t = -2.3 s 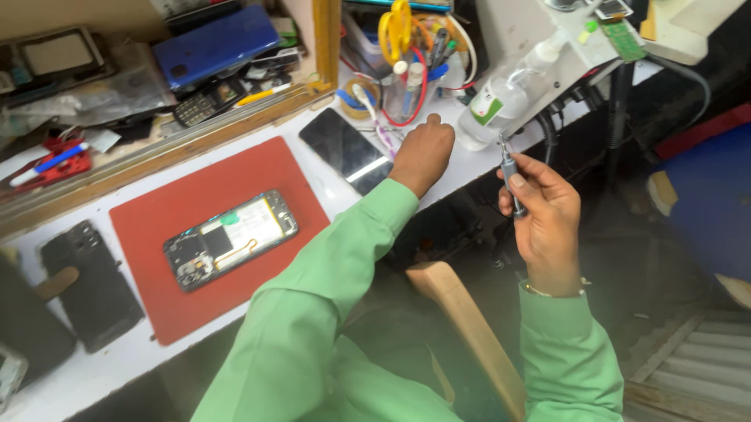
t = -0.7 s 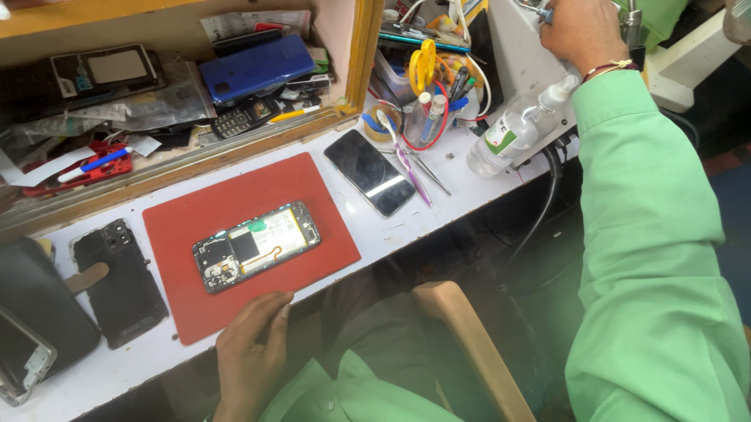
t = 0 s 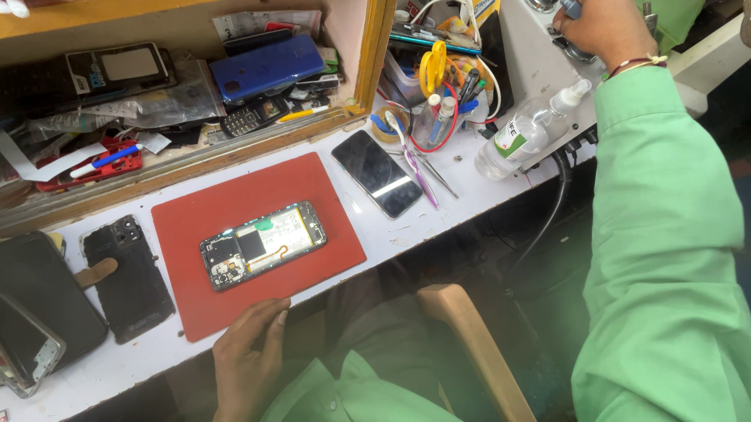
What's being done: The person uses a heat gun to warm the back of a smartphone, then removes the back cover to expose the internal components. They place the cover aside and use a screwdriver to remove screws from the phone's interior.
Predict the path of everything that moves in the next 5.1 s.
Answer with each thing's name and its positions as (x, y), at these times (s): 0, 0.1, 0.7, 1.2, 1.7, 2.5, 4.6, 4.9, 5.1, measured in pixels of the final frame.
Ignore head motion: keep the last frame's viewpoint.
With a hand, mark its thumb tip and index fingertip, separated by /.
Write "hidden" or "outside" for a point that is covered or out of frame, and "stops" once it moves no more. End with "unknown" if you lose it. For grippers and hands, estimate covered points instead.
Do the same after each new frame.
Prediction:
grey precision screwdriver: (569, 8) (567, 9) (559, 18) (568, 14) (555, 15) (562, 24) hidden (301, 285) (318, 254)
left hand: (283, 314)/(283, 301) (283, 314)/(284, 301) (287, 326)/(286, 311) (290, 327)/(291, 312) (293, 327)/(294, 313) (296, 329)/(299, 315) (271, 323)/(280, 309) (262, 266)/(281, 260) (246, 252)/(258, 245)
right hand: (557, 17)/(567, 3) (553, 21)/(564, 6) (546, 31)/(559, 15) (543, 38)/(567, 17) (544, 30)/(561, 17) (556, 33)/(562, 22) unknown

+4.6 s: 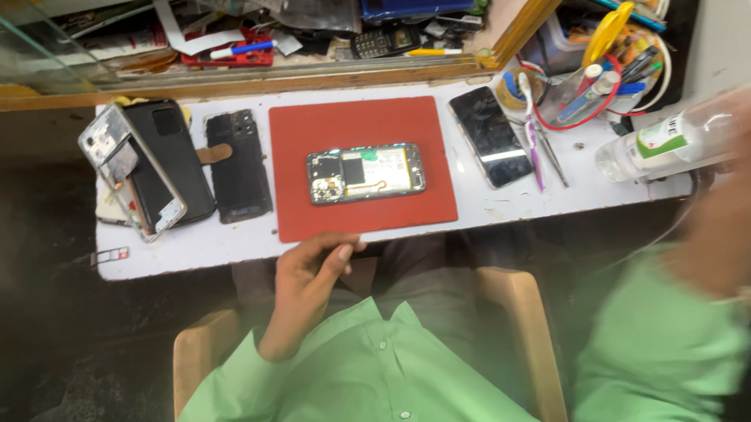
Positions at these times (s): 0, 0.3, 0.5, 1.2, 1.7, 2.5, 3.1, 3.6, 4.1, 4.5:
grey precision screwdriver: hidden (388, 222) (409, 198) (381, 188) (443, 195) (462, 188) (448, 182) stops
left hand: (348, 248)/(357, 238) (356, 192)/(372, 192) (342, 174)/(351, 172) (365, 171)/(370, 160) (347, 192)/(321, 147) (335, 216)/(320, 154) (337, 217)/(317, 154) (337, 220)/(318, 152) (339, 219)/(319, 153) (342, 218)/(325, 158)

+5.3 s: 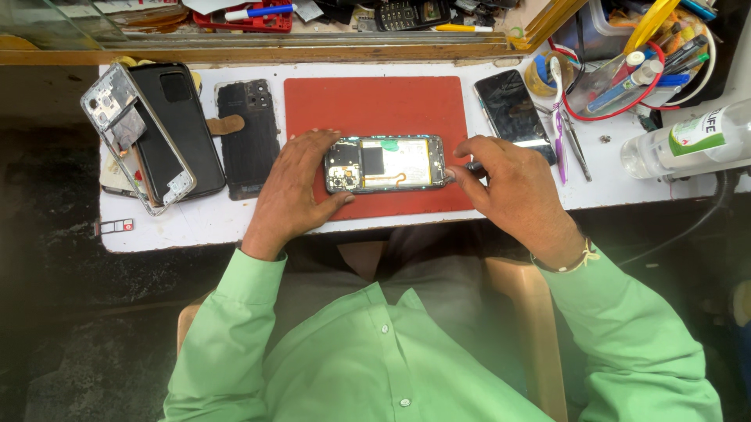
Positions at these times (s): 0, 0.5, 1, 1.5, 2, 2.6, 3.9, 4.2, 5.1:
grey precision screwdriver: (469, 169) (470, 168) (470, 167) (468, 180) (402, 176) (399, 172) hidden hidden (392, 162)
left hand: (351, 201)/(337, 134) (348, 200)/(335, 135) (348, 201)/(336, 134) (351, 200)/(337, 133) (356, 202)/(340, 133) (356, 202)/(341, 134) (315, 155)/(335, 116) (310, 150)/(351, 115) (346, 175)/(350, 154)
right hand: (452, 170)/(463, 154) (451, 173)/(460, 156) (444, 172)/(464, 150) (467, 186)/(459, 170) (398, 186)/(398, 162) (395, 183)/(393, 156) (365, 185)/(349, 156) (356, 184)/(357, 149) (399, 174)/(385, 156)

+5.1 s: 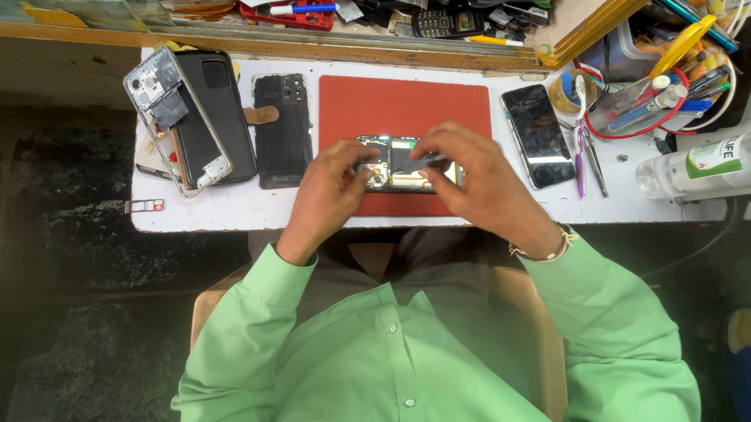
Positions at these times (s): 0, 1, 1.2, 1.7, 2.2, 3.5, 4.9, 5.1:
grey precision screwdriver: (422, 163) (458, 131) (441, 120) (418, 109) (405, 110) (430, 141) (424, 147) (423, 146)
left hand: (371, 173)/(376, 153) (379, 157)/(383, 133) (380, 193)/(366, 123) (375, 200)/(357, 118) (377, 199)/(364, 129) (379, 200)/(365, 123) (374, 200)/(359, 133) (376, 200)/(359, 131)
right hand: (428, 175)/(416, 156) (454, 138)/(462, 107) (444, 136)/(433, 111) (400, 147)/(414, 119) (395, 147)/(407, 117) (437, 127)/(429, 138) (422, 139)/(418, 142) (418, 138)/(415, 142)

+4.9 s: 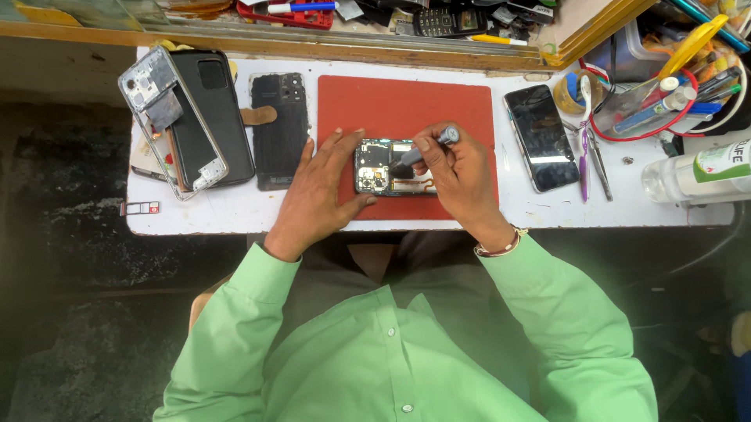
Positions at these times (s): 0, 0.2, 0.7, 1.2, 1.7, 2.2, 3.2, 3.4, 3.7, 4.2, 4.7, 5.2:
grey precision screwdriver: (425, 149) (424, 148) (424, 148) hidden hidden hidden (435, 157) (441, 157) (445, 158) (437, 164) stops
left hand: (373, 202)/(359, 134) (375, 202)/(358, 132) (375, 202)/(359, 133) (374, 201)/(359, 133) (365, 176)/(344, 127) (358, 182)/(356, 138) (379, 169)/(376, 166) (381, 170)/(374, 169) (376, 169)/(377, 163) stops
right hand: (422, 141)/(418, 144) (419, 140)/(415, 144) (414, 141)/(415, 142) (385, 148)/(391, 136) (389, 156)/(397, 128) (391, 149)/(395, 134) (436, 167)/(436, 151) (440, 166)/(442, 149) (442, 168)/(445, 151) (434, 172)/(435, 158) stops

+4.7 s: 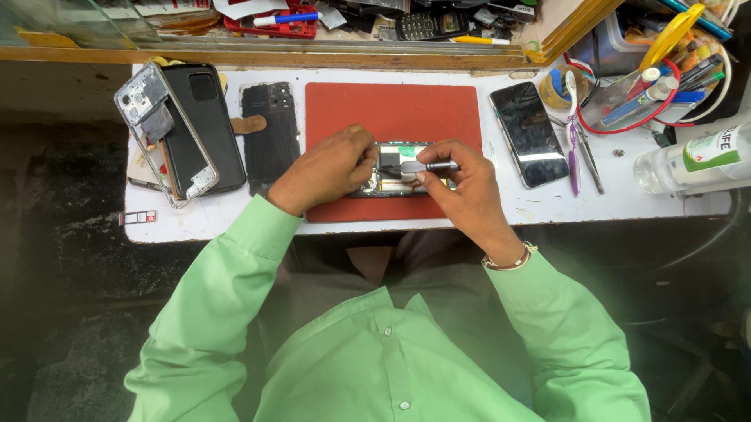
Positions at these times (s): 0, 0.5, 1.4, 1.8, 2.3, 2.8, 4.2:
grey precision screwdriver: (424, 166) (427, 167) (424, 167) (437, 153) (413, 135) (403, 136) (382, 130)
left hand: (370, 162)/(364, 159) (371, 167)/(369, 162) (369, 161)/(365, 156) (353, 159)/(352, 148) (351, 167)/(349, 151) stops
right hand: (420, 175)/(422, 161) (425, 173)/(427, 160) (419, 175)/(422, 159) (430, 161)/(438, 143) (410, 143)/(412, 122) (404, 142)/(402, 122) (379, 136)/(372, 105)

